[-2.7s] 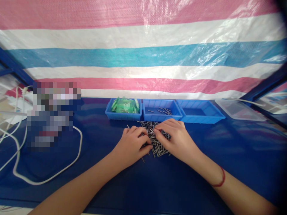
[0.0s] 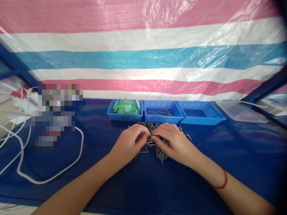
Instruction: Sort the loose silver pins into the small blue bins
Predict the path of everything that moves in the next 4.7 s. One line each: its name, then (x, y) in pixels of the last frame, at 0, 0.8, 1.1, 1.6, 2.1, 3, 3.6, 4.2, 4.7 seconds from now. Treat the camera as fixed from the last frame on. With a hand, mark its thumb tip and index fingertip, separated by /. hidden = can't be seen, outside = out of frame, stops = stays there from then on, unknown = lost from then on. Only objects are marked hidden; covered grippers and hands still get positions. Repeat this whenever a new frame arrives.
silver pin: (149, 137) (150, 136) (150, 132) (164, 112) hidden hidden hidden hidden hidden
silver pin: hidden (126, 184) (126, 184) (122, 176) (120, 170) (120, 179) hidden hidden hidden
left hand: (146, 135)/(148, 137) (153, 139)/(150, 140) (150, 135)/(148, 135) (148, 139)/(151, 133) (137, 127)/(136, 116) (144, 131)/(146, 128) (147, 136)/(150, 137) (143, 134)/(149, 127) (146, 137)/(151, 130)
right hand: (153, 137)/(153, 140) (155, 136)/(153, 137) (156, 134)/(153, 134) (167, 115)/(168, 111) (127, 175)/(122, 163) (127, 175)/(127, 178) (158, 132)/(156, 133) (149, 146)/(146, 144) (150, 143)/(150, 144)

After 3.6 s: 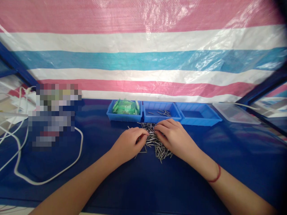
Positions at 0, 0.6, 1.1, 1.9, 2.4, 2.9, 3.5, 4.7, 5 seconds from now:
silver pin: hidden hidden hidden hidden hidden hidden (150, 133) (152, 126) (163, 113)
left hand: (146, 136)/(149, 138) (143, 134)/(148, 127) (145, 137)/(150, 131) (147, 139)/(152, 135) (149, 143)/(151, 134) (157, 170)/(150, 131) (150, 137)/(149, 126) (149, 135)/(150, 130) (147, 140)/(148, 140)
right hand: (157, 132)/(155, 133) (149, 146)/(146, 144) (150, 143)/(149, 144) (151, 143)/(150, 144) (152, 142)/(151, 143) (152, 141)/(150, 143) (156, 135)/(154, 136) (159, 128)/(159, 130) (169, 113)/(171, 111)

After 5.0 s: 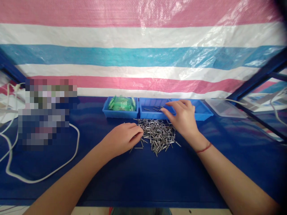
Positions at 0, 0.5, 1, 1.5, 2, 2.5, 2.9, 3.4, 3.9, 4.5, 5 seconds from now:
silver pin: hidden hidden hidden hidden hidden (145, 127) (147, 126) (146, 130) (162, 107) hidden hidden
left hand: (142, 135)/(143, 136) (145, 151)/(146, 143) (148, 146)/(146, 143) (148, 145)/(147, 143) (149, 142)/(146, 141) (146, 130)/(147, 131) (146, 129)/(147, 129) (148, 133)/(147, 134) (151, 140)/(153, 133) (148, 147)/(147, 148) (145, 132)/(146, 133)
right hand: (164, 109)/(166, 107) (153, 125)/(150, 122) (150, 130)/(147, 130) (149, 131)/(147, 132) (149, 131)/(146, 133) (148, 130)/(146, 130) (149, 128)/(148, 129) (149, 130)/(148, 130) (165, 110)/(163, 107) (161, 117)/(158, 114) (150, 130)/(146, 131)

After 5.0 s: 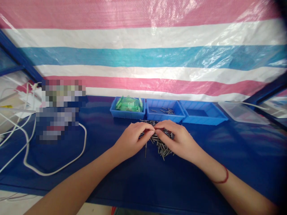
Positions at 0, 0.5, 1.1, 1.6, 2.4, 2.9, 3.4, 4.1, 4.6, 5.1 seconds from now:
silver pin: (155, 128) (152, 132) (167, 110) hidden hidden hidden hidden hidden hidden hidden
silver pin: hidden hidden hidden hidden hidden hidden hidden (153, 130) (153, 127) (168, 110)
left hand: (153, 133)/(154, 134) (156, 135)/(153, 138) (154, 142)/(154, 132) (154, 149)/(154, 149) (158, 154)/(160, 148) (159, 152)/(156, 148) (156, 143)/(152, 143) (154, 133)/(155, 134) (152, 130)/(149, 130) (162, 152)/(160, 143)
right hand: (157, 132)/(154, 132) (156, 132)/(153, 133) (171, 115)/(168, 115) (164, 123)/(163, 126) (157, 132)/(158, 138) (157, 133)/(157, 138) (157, 133)/(158, 139) (156, 132)/(156, 132) (158, 129)/(154, 128) (173, 111)/(172, 110)

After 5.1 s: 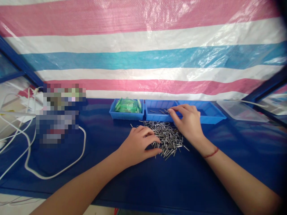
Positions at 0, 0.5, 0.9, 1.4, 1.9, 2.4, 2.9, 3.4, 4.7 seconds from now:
silver pin: hidden hidden hidden hidden hidden (149, 127) (153, 132) (155, 127) (166, 111)
left hand: (161, 152)/(160, 144) (160, 155)/(160, 152) (157, 151)/(158, 151) (158, 155)/(153, 147) (154, 148)/(151, 148) (147, 129)/(148, 128) (152, 133)/(152, 132) (151, 133)/(154, 130) (151, 140)/(153, 140)
right hand: (171, 111)/(171, 111) (165, 120)/(161, 121) (163, 123)/(159, 124) (162, 123)/(159, 125) (162, 124)/(158, 126) (153, 140)/(150, 140) (152, 139)/(150, 137) (157, 132)/(156, 133) (170, 114)/(168, 115)

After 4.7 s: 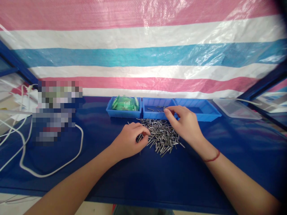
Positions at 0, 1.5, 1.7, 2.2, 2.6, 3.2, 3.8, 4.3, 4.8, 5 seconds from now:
silver pin: hidden (148, 129) (148, 128) (149, 126) (156, 119) hidden hidden hidden hidden hidden
left hand: (148, 137)/(149, 137) (147, 131)/(148, 131) (147, 130)/(148, 129) (145, 127)/(147, 126) (150, 133)/(150, 126) (156, 154)/(154, 149) (156, 150)/(153, 146) (154, 146)/(151, 146) (153, 145)/(150, 145) (152, 144)/(150, 145)
right hand: (166, 112)/(165, 113) (151, 131)/(149, 137) (151, 132)/(149, 137) (151, 129)/(150, 131) (159, 120)/(162, 125) (164, 116)/(162, 115) (158, 124)/(153, 122) (156, 126)/(152, 124) (156, 127)/(152, 126) (155, 127)/(151, 127)

